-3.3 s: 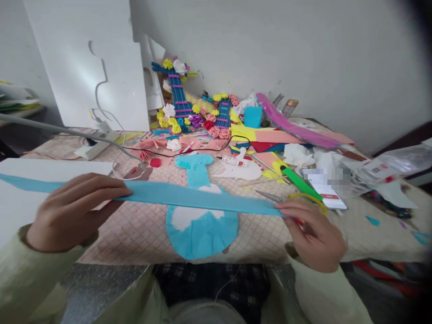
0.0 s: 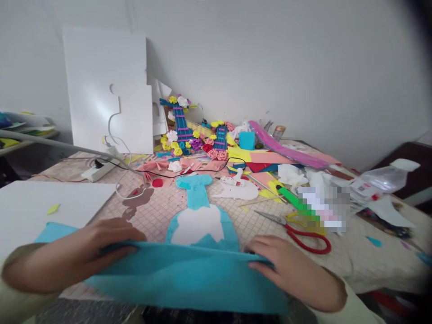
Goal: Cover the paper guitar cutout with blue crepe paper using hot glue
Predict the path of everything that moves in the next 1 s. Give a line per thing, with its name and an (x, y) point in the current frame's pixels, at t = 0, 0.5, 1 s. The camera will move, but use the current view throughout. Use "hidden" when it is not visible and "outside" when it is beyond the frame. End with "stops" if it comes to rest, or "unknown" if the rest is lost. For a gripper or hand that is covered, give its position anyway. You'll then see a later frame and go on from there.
large blue crepe paper sheet: (179, 274) (229, 283) (253, 235)

